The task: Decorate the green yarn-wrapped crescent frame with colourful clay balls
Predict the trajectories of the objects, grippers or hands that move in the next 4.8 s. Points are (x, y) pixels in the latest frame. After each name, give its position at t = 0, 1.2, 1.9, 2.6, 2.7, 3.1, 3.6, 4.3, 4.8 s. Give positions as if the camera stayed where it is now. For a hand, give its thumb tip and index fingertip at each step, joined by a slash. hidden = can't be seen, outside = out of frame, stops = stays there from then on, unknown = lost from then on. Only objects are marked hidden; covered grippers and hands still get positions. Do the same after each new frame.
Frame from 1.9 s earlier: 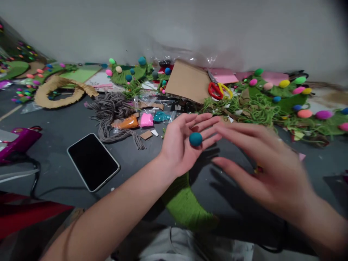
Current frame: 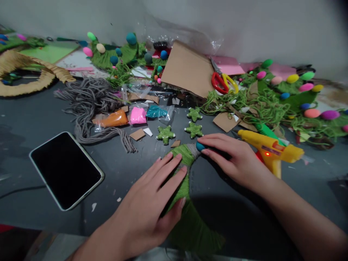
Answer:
teal clay ball: (200, 146) (218, 147) (220, 152) (216, 157) (212, 155) (205, 155) (204, 154) (202, 155) (205, 156)
green yarn-wrapped crescent frame: (184, 214) (160, 235) (157, 251) (154, 237) (161, 233) (169, 227) (174, 223) (173, 224) (179, 217)
left hand: (177, 197)/(189, 172) (188, 187)/(189, 152) (181, 193)/(198, 159) (180, 184)/(185, 152) (179, 178)/(183, 149) (185, 172)/(181, 152) (187, 174)/(182, 156) (188, 174)/(183, 155) (141, 118)/(134, 113)
right hand: (205, 152)/(197, 141) (213, 163)/(210, 157) (214, 169)/(217, 145) (220, 168)/(214, 137) (220, 167)/(214, 131) (217, 162)/(203, 147) (207, 161)/(198, 148) (206, 160)/(197, 148) (210, 176)/(197, 161)

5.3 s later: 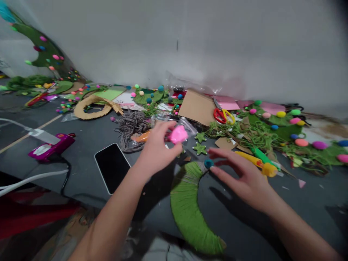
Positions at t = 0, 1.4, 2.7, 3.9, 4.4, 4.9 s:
clear bag of pink clay: (178, 135) (204, 169) (208, 164) hidden (184, 160) (182, 163)
left hand: (177, 142)/(177, 125) (205, 173)/(204, 168) (217, 182)/(210, 163) unknown
right hand: (213, 170)/(208, 151) (214, 172)/(212, 168) (226, 169)/(225, 165) (217, 179)/(211, 171) (211, 170)/(203, 163) (197, 165)/(191, 167)

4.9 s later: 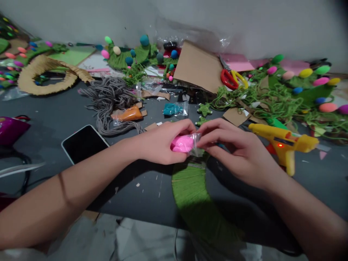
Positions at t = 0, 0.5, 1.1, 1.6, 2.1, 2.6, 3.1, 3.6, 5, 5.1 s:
clear bag of pink clay: (184, 144) (189, 138) (196, 137) (196, 130) (200, 141) (199, 131) (202, 142) (199, 133) (195, 132) (196, 133)
left hand: (186, 154)/(194, 140) (197, 146)/(195, 132) (200, 142)/(202, 134) (199, 129)/(201, 125) (209, 144)/(205, 140) (203, 138)/(200, 125) (207, 148)/(203, 135) (203, 137)/(201, 129) (200, 134)/(198, 129) (200, 135)/(199, 130)
right hand: (206, 145)/(198, 149) (205, 151)/(202, 138) (205, 149)/(207, 137) (205, 151)/(219, 111) (208, 149)/(209, 142) (202, 155)/(216, 116) (205, 149)/(203, 140) (204, 151)/(208, 123) (217, 144)/(215, 132) (213, 146)/(212, 133)

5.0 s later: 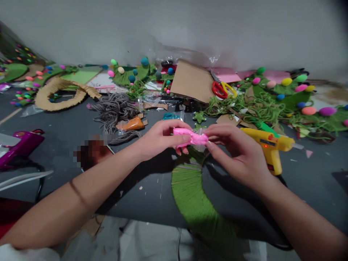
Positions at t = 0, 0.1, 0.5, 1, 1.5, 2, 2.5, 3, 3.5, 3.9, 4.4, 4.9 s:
clear bag of pink clay: (189, 138) (190, 138) (190, 142) (203, 137) (196, 142) (197, 144) (198, 143) (194, 144) (186, 148) (181, 148) (164, 127) (157, 134)
small piece of pink clay: hidden hidden hidden hidden hidden hidden hidden hidden (207, 149) (205, 151) (237, 128) (224, 145)
left hand: (194, 139)/(192, 135) (194, 140)/(193, 136) (198, 144)/(197, 141) (145, 121)/(152, 110) (106, 157)/(120, 145) (104, 155)/(118, 140) (193, 156)/(200, 133) (199, 155)/(203, 137) (187, 160)/(197, 140) (181, 159)/(191, 137) (167, 135)/(173, 119) (159, 142)/(165, 130)
right hand: (208, 148)/(205, 137) (205, 150)/(203, 138) (200, 154)/(200, 143) (209, 148)/(211, 143) (206, 152)/(206, 146) (206, 151)/(205, 145) (204, 149)/(202, 143) (202, 151)/(200, 144) (198, 155)/(195, 151) (195, 164)/(190, 147) (234, 124)/(228, 131) (219, 133)/(208, 138)

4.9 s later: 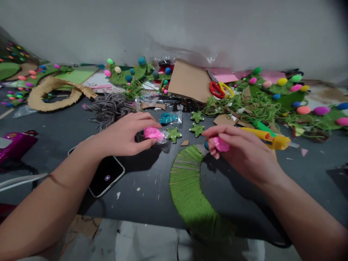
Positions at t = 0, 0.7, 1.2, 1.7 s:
small piece of pink clay: (221, 144) (230, 139) (216, 137) hidden
left hand: (156, 142)/(163, 129) (152, 134)/(165, 118) (219, 116)/(241, 87) (238, 122)/(265, 98)
right hand: (217, 133)/(205, 137) (226, 123)/(214, 124) (225, 156)/(195, 98) (211, 142)/(191, 88)

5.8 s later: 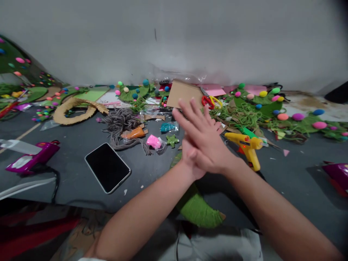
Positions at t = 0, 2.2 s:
left hand: (187, 122)/(213, 111) (194, 119)/(210, 110)
right hand: (186, 161)/(171, 110) (199, 150)/(186, 108)

